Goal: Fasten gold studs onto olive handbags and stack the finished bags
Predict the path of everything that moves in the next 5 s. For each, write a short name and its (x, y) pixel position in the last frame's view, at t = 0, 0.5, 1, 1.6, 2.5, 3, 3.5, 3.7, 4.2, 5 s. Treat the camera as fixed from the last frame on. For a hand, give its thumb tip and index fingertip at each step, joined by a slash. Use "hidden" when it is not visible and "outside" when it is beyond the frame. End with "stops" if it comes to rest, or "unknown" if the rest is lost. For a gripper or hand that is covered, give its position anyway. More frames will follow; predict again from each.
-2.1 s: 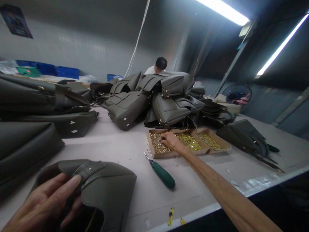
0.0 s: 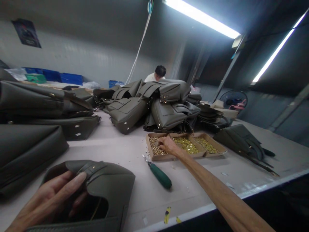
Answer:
olive handbag: hidden (70, 223) outside outside outside outside outside outside outside outside
gold stud: hidden (148, 137) (81, 169) (78, 175) (84, 182) (83, 185) (83, 185) (79, 187) (86, 182) (85, 184)
right hand: (156, 146)/(158, 145) (149, 137)/(148, 139) (88, 168)/(83, 174) (80, 175)/(85, 181) (85, 182)/(91, 184) (82, 183)/(92, 188) (82, 181)/(86, 175) (81, 186)/(83, 191) (87, 182)/(92, 183) (87, 184)/(93, 189)

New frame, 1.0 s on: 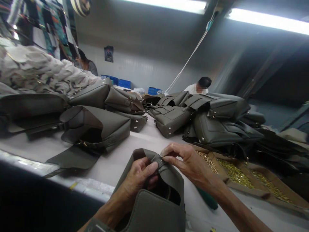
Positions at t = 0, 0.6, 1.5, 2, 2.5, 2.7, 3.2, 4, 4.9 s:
olive handbag: (154, 197) (152, 198) (157, 206) (162, 209) (161, 207) stops
gold stud: (161, 157) (160, 160) (163, 166) (164, 168) (167, 168) (165, 168) (166, 167) (169, 168) (171, 173)
left hand: (160, 162)/(161, 164) (160, 162)/(161, 165) (167, 168)/(167, 168) (171, 171)/(170, 167) (168, 170)/(169, 167) (168, 170)/(170, 167) (171, 171)/(170, 165) (170, 170)/(171, 168) (172, 174)/(173, 172)
right hand: (165, 158)/(163, 160) (161, 160)/(165, 166) (164, 167)/(169, 170) (164, 167)/(170, 173) (169, 165)/(167, 162) (167, 168)/(168, 172) (167, 167)/(169, 169) (171, 169)/(174, 174) (172, 172)/(174, 176)

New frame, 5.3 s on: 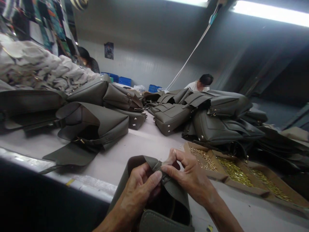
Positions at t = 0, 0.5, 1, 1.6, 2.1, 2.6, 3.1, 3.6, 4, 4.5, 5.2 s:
olive handbag: (158, 203) (158, 202) (157, 203) (157, 205) (153, 200) (151, 197) (151, 198) (154, 198) (157, 196) (157, 201) (158, 203)
gold stud: (162, 166) (162, 168) (165, 167) (163, 166) (164, 161) (162, 160) (164, 163) (163, 162) (166, 164) (166, 168) (169, 169)
left hand: (166, 170)/(168, 167) (166, 172)/(167, 168) (165, 169)/(165, 169) (164, 172)/(161, 174) (164, 164)/(168, 164) (163, 163)/(165, 166) (167, 164)/(166, 166) (169, 165)/(170, 163) (171, 166)/(172, 166) (174, 169)/(174, 166) (174, 171)/(175, 167)
right hand: (161, 165)/(169, 170) (159, 167)/(168, 169) (166, 168)/(164, 170) (165, 168)/(163, 171) (165, 160)/(163, 165) (164, 160)/(161, 165) (164, 162)/(163, 160) (163, 163)/(168, 165) (164, 164)/(171, 167) (164, 165)/(173, 170) (168, 167)/(175, 173)

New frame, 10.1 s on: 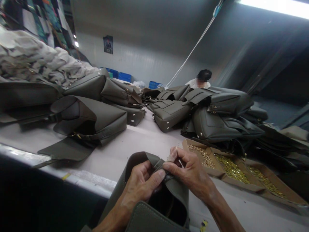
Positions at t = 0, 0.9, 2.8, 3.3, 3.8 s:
olive handbag: (154, 198) (154, 199) (176, 216) outside (165, 195)
left hand: (170, 169)/(169, 166) (167, 163)/(166, 171) unknown
right hand: (162, 161)/(171, 168) (175, 148)/(174, 153) outside/(206, 204) unknown

